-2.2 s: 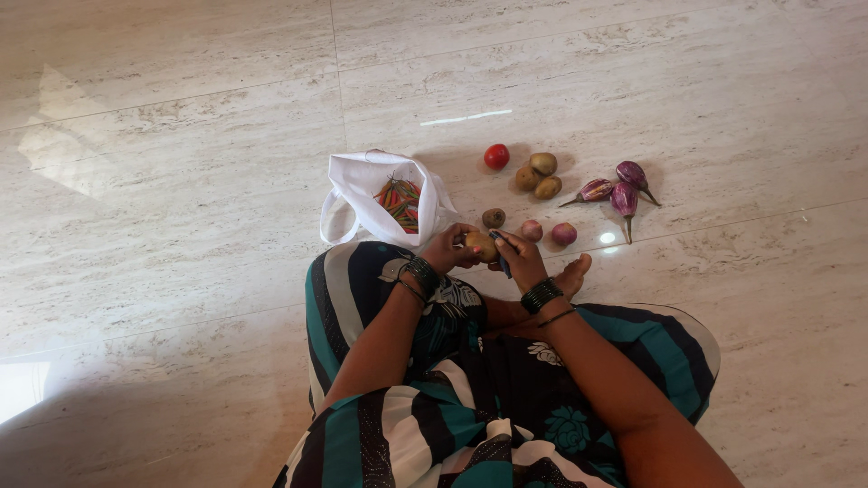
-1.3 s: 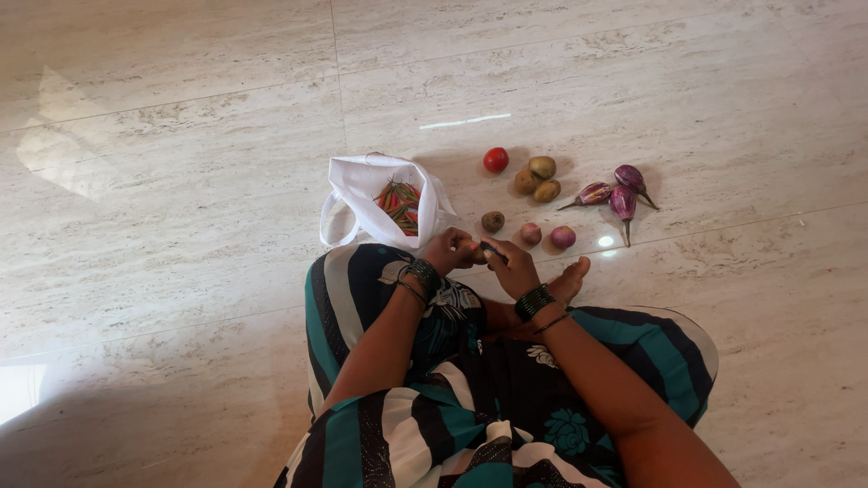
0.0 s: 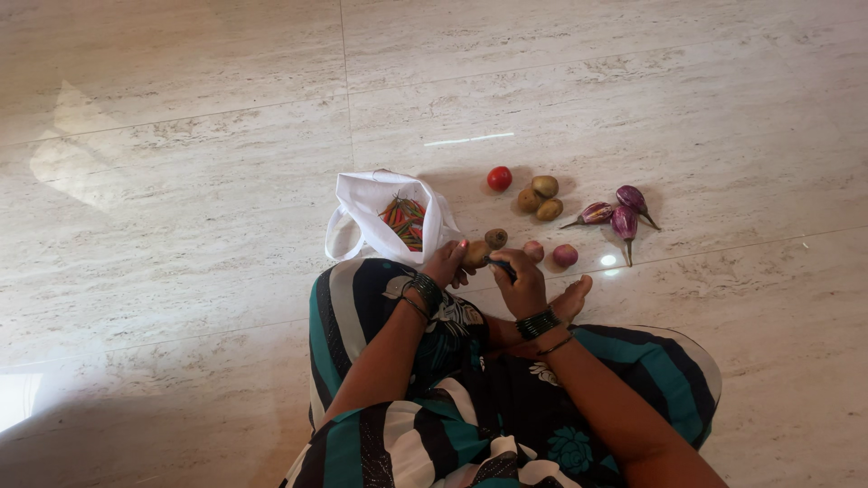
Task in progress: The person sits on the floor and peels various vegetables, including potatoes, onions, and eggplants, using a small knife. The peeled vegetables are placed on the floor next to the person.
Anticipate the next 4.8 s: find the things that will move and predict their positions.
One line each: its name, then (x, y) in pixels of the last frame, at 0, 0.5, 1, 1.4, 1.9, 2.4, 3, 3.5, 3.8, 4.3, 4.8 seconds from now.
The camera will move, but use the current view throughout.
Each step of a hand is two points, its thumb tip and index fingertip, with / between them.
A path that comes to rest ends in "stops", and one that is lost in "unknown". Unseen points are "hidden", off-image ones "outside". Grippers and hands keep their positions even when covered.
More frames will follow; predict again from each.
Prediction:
oblong light brown potato: (476, 253) (479, 271) (484, 272) (479, 265) (488, 273) (487, 266) (485, 270) (482, 270) (487, 279) stops
left hand: (464, 241)/(470, 253) (472, 249)/(478, 267) (480, 265)/(480, 262) (466, 246)/(478, 265) (477, 261)/(480, 259) (476, 258)/(480, 256) (483, 272)/(483, 261) (476, 253)/(480, 269) (482, 268)/(480, 268) (479, 264)/(483, 276) (481, 278)/(481, 274)

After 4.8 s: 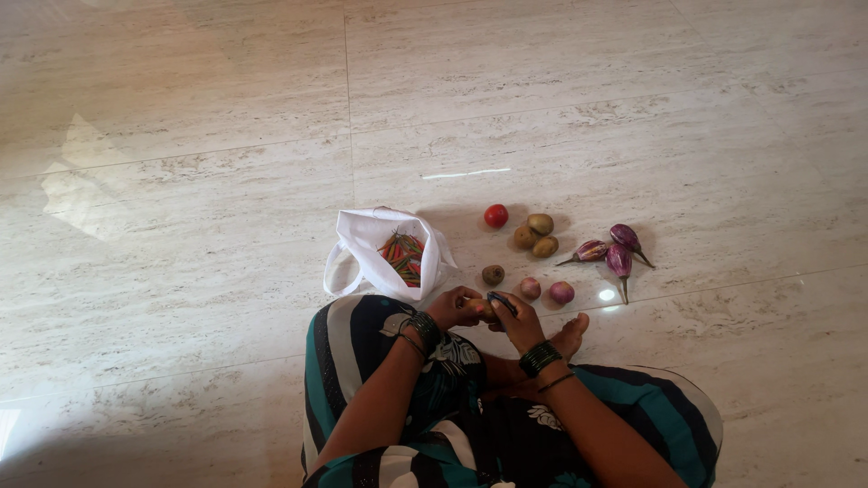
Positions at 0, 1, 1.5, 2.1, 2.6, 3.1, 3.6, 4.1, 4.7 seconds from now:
oblong light brown potato: (480, 308) (482, 300) (490, 295) (544, 238) (531, 221) stops
small blue peeling knife: (502, 302) (497, 297) (511, 303) (566, 249) (535, 250) (572, 251) (565, 260) (554, 266) (553, 270)
left hand: (478, 305)/(478, 300) (476, 291)/(476, 292) (490, 308)/(488, 282) (402, 243)/(399, 246) (416, 256)/(409, 263) (413, 277)/(407, 258) (417, 258)/(407, 252) (419, 266)/(422, 262) (415, 262)/(408, 245)
right hand: (496, 302)/(489, 296) (492, 298)/(492, 286) (509, 286)/(498, 285) (552, 245)/(559, 238) (538, 249)/(532, 235) (566, 243)/(569, 232) (558, 256)/(560, 243) (546, 262)/(547, 249) (546, 265)/(547, 253)

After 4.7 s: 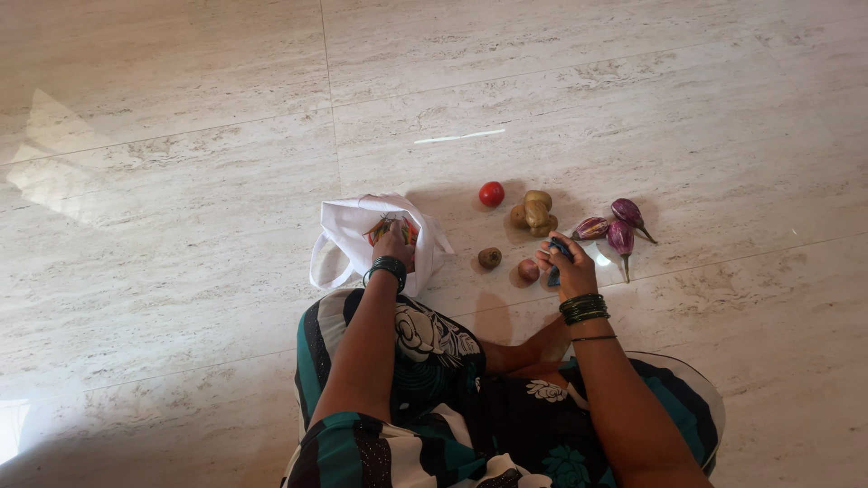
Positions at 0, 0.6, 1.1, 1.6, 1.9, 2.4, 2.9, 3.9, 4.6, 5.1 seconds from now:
small blue peeling knife: (559, 253) (564, 258) (529, 259) (488, 287) (500, 279) (490, 287) (500, 279) (499, 281) (485, 283) (494, 290)
green chili pepper: hidden (397, 220) (463, 253) (477, 264) (481, 282) (476, 268) (482, 284) (482, 281) (474, 280) (482, 281)
left hand: (411, 245)/(402, 226) (401, 230)/(395, 216) (461, 270)/(463, 253) (469, 282)/(475, 263) (476, 292)/(482, 272) (469, 286)/(473, 261) (476, 295)/(484, 271) (474, 288)/(484, 274) (468, 280)/(478, 271) (474, 283)/(480, 281)
right hand: (551, 248)/(552, 235) (559, 252)/(561, 245) (524, 262)/(527, 251) (485, 296)/(476, 283) (498, 287)/(490, 273) (489, 294)/(482, 279) (500, 287)/(493, 272) (501, 287)/(494, 271) (490, 295)/(479, 278) (492, 291)/(488, 274)

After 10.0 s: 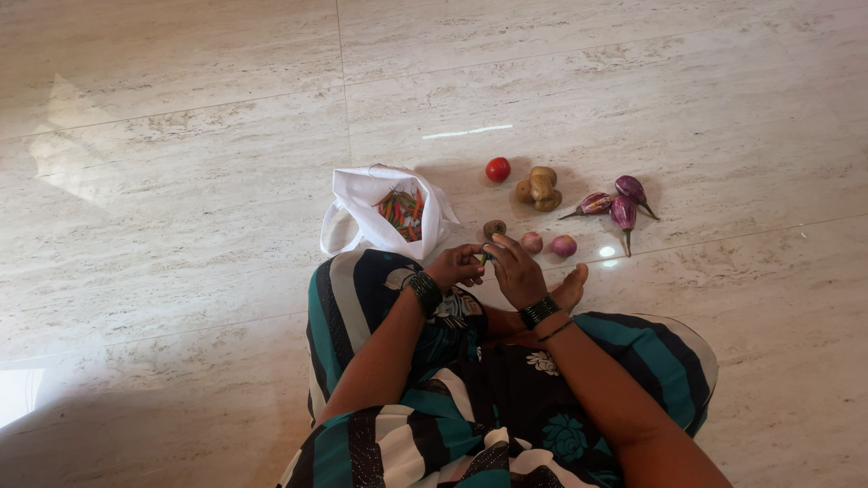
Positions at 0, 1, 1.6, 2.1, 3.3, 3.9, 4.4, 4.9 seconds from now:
small blue peeling knife: (490, 258) (514, 253) (491, 266) (509, 252) (519, 248) (511, 252) (493, 263) (518, 248)
right hand: (495, 262)/(488, 246) (509, 253)/(508, 242) (489, 265)/(486, 252) (507, 254)/(505, 241) (513, 249)/(512, 237) (507, 253)/(505, 242) (493, 262)/(490, 250) (515, 249)/(513, 237)

